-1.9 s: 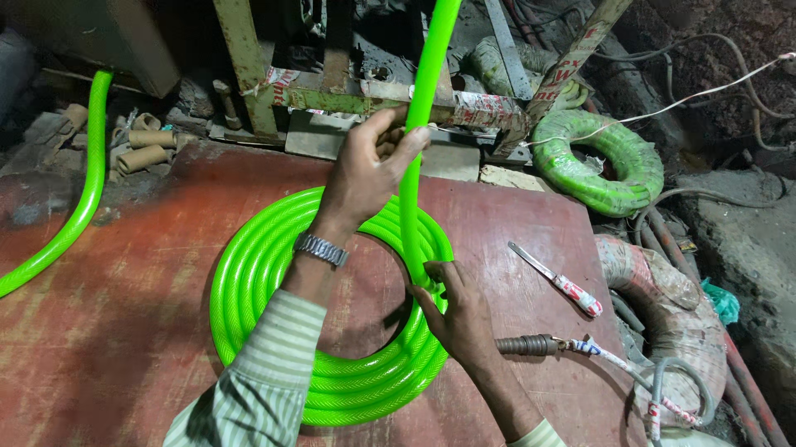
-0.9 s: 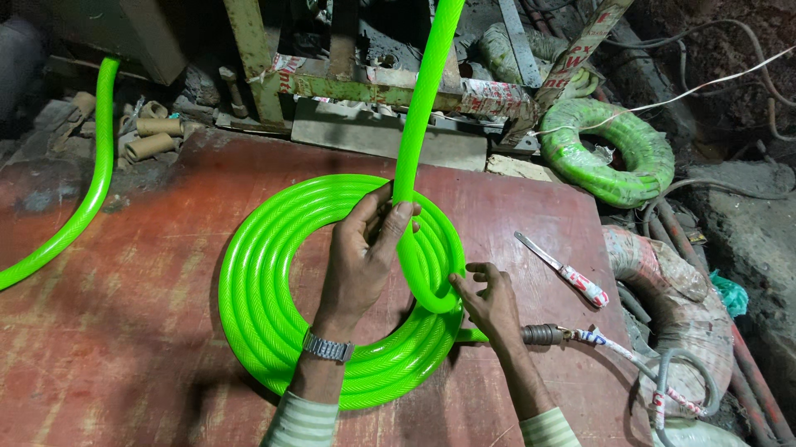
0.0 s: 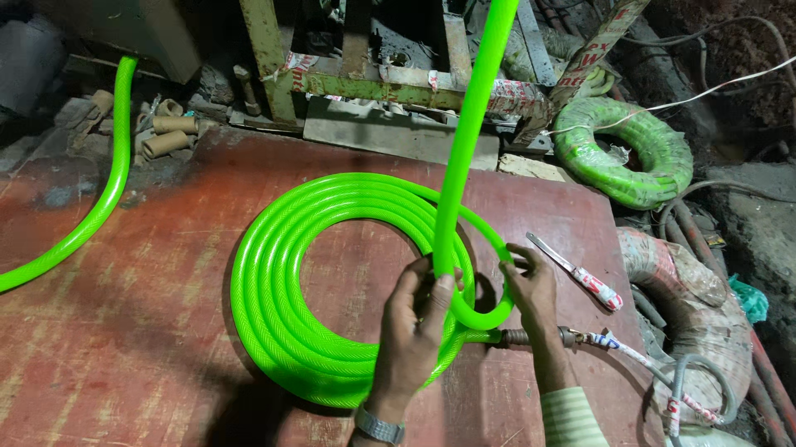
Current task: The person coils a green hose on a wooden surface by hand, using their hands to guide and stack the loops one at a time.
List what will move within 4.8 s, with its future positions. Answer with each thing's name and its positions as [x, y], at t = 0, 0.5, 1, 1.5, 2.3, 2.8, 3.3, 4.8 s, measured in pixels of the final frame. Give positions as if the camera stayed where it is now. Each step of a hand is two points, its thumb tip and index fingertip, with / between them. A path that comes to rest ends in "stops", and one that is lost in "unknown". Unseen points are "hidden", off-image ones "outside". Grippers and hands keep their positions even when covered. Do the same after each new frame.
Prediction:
bright green braided hose: [356, 196] [359, 195] [359, 197] [363, 197] [371, 196] [372, 199] [368, 198] [357, 199]
left hand: [448, 282]/[452, 260] [437, 296]/[442, 281] [372, 285]/[375, 258] [370, 208]/[343, 183] [312, 268]/[314, 252] [297, 274]/[284, 309] [272, 295]/[283, 279] [250, 329]/[262, 319]
right hand: [504, 264]/[508, 244] [495, 283]/[500, 267] [471, 299]/[485, 281] [469, 297]/[489, 282] [458, 326]/[486, 309] [459, 333]/[484, 311] [458, 337]/[483, 311] [450, 345]/[480, 313]

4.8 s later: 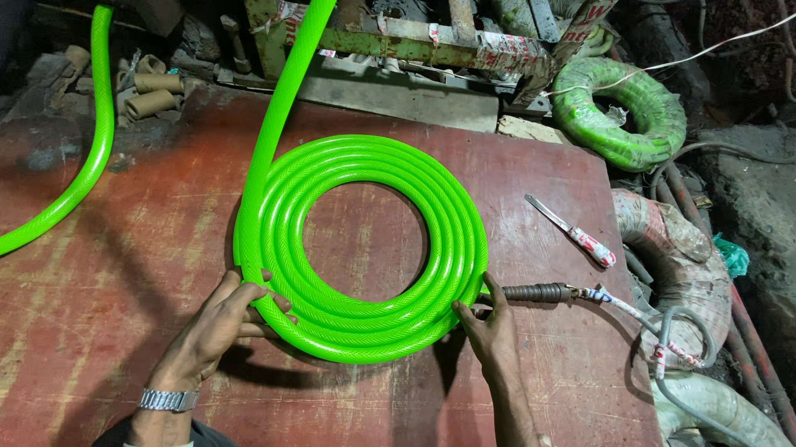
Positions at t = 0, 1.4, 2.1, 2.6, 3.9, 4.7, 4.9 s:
bright green braided hose: [363, 159] [361, 160] [360, 159] [358, 158] [345, 156] [337, 150] [341, 149]
left hand: [262, 289]/[272, 281] [238, 237]/[235, 231] [236, 242]/[231, 231] [235, 242]/[229, 214] [238, 204]/[239, 179] [243, 206]/[247, 181] [244, 206]/[249, 181]
right hand: [456, 303]/[484, 272] [456, 304]/[484, 274] [456, 305]/[484, 274] [464, 295]/[483, 272] outside outside [565, 3]/outside

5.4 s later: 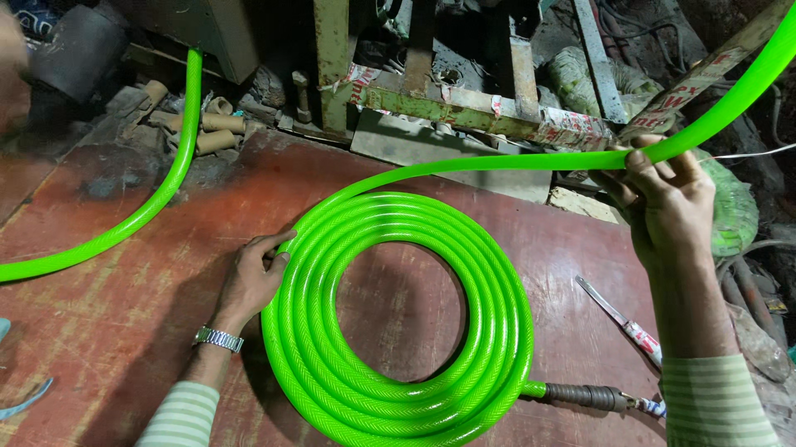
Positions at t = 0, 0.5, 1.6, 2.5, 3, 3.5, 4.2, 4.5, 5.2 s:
bright green braided hose: [398, 217] [398, 216] [402, 212] [400, 212] [400, 211] [401, 211] [410, 213] [407, 212] [468, 233]
left hand: [283, 255]/[293, 232] [284, 254]/[293, 230] [282, 254]/[293, 231] [286, 254]/[294, 230] [285, 255]/[294, 232] [284, 253]/[290, 231] [303, 253]/[308, 234] [347, 234]/[352, 221] [555, 141]/[519, 119]
right hand: [634, 153]/[637, 144] [605, 190]/[613, 179] [554, 234]/[566, 225] [532, 269]/[548, 257] [525, 284]/[542, 271] [526, 297]/[536, 286] [523, 313]/[533, 284] [523, 321]/[529, 285] [526, 328]/[527, 288]

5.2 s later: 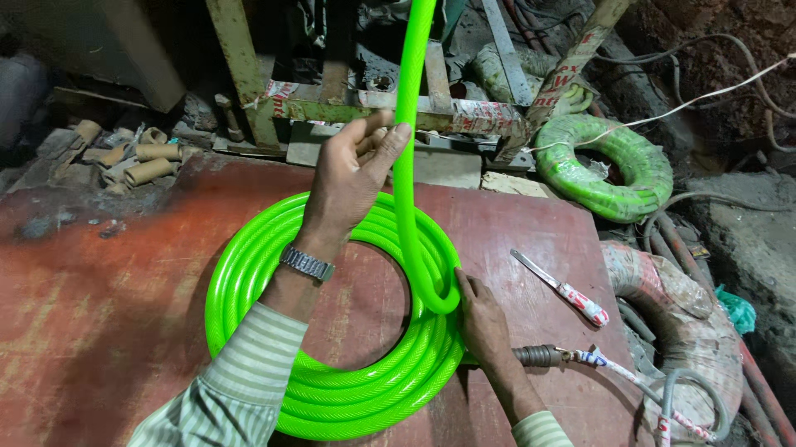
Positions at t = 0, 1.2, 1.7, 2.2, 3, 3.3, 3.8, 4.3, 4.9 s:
bright green braided hose: [383, 223] [355, 217] [352, 216] [344, 216] [338, 217] [336, 217] stops
left hand: [409, 130]/[392, 115] [300, 225]/[308, 210] [271, 278]/[285, 263] [263, 303]/[275, 286] [258, 308]/[269, 299] [256, 307]/[266, 301] [267, 318]/[273, 296] [274, 327]/[277, 312] [219, 285]/[205, 250]
right hand: [463, 306]/[459, 269] [460, 288]/[461, 277] [444, 290]/[464, 278] [450, 288]/[467, 285] [454, 285]/[467, 280] [450, 289]/[467, 284] [453, 291]/[468, 285] [324, 389]/[333, 356] [346, 409]/[332, 372]

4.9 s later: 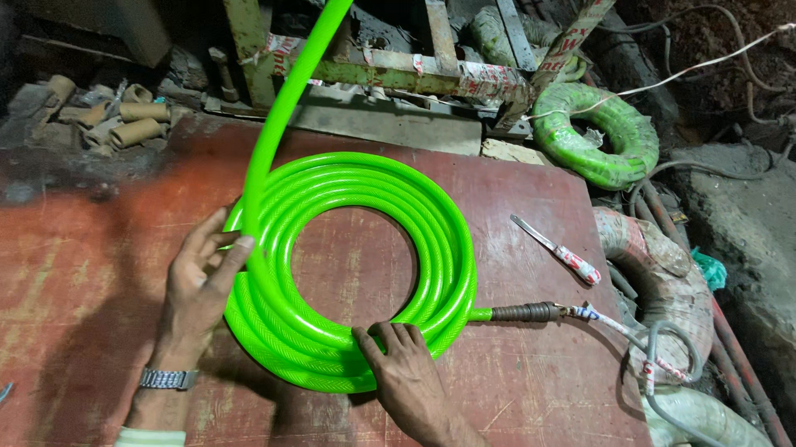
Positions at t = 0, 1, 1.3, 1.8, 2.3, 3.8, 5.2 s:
left hand: [246, 245]/[225, 211] [254, 268]/[239, 257] [255, 274]/[242, 265] [255, 279]/[236, 262] [249, 277]/[230, 258] [246, 260]/[255, 221] [185, 214]/[185, 197]
right hand: [371, 363]/[356, 330] [384, 373]/[369, 355] [390, 376]/[372, 360] [391, 377]/[375, 362] [333, 387]/[328, 358] [366, 205]/[373, 209] [564, 64]/[567, 70]

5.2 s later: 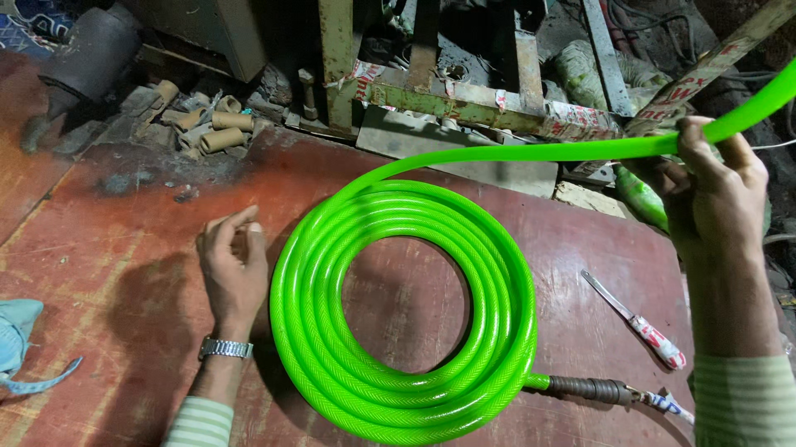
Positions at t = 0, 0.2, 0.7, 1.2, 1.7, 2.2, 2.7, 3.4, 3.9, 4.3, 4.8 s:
left hand: [252, 228]/[255, 210] [275, 233]/[277, 218] [302, 266]/[316, 242] [304, 264]/[315, 241] [301, 263]/[312, 245] [299, 263]/[312, 246] [360, 259]/[366, 240] [600, 144]/[539, 95] [524, 192]/[509, 168] [525, 240]/[509, 211] [584, 330]/[579, 305]
right hand: [686, 122]/[688, 128] [695, 147]/[696, 151] [716, 204]/[711, 203] [629, 234]/[627, 226] [582, 252]/[587, 244] [569, 266]/[578, 258] [528, 282]/[545, 272] [494, 305]/[496, 282] [511, 317]/[529, 284] [530, 311]/[530, 291] [532, 298]/[526, 312]

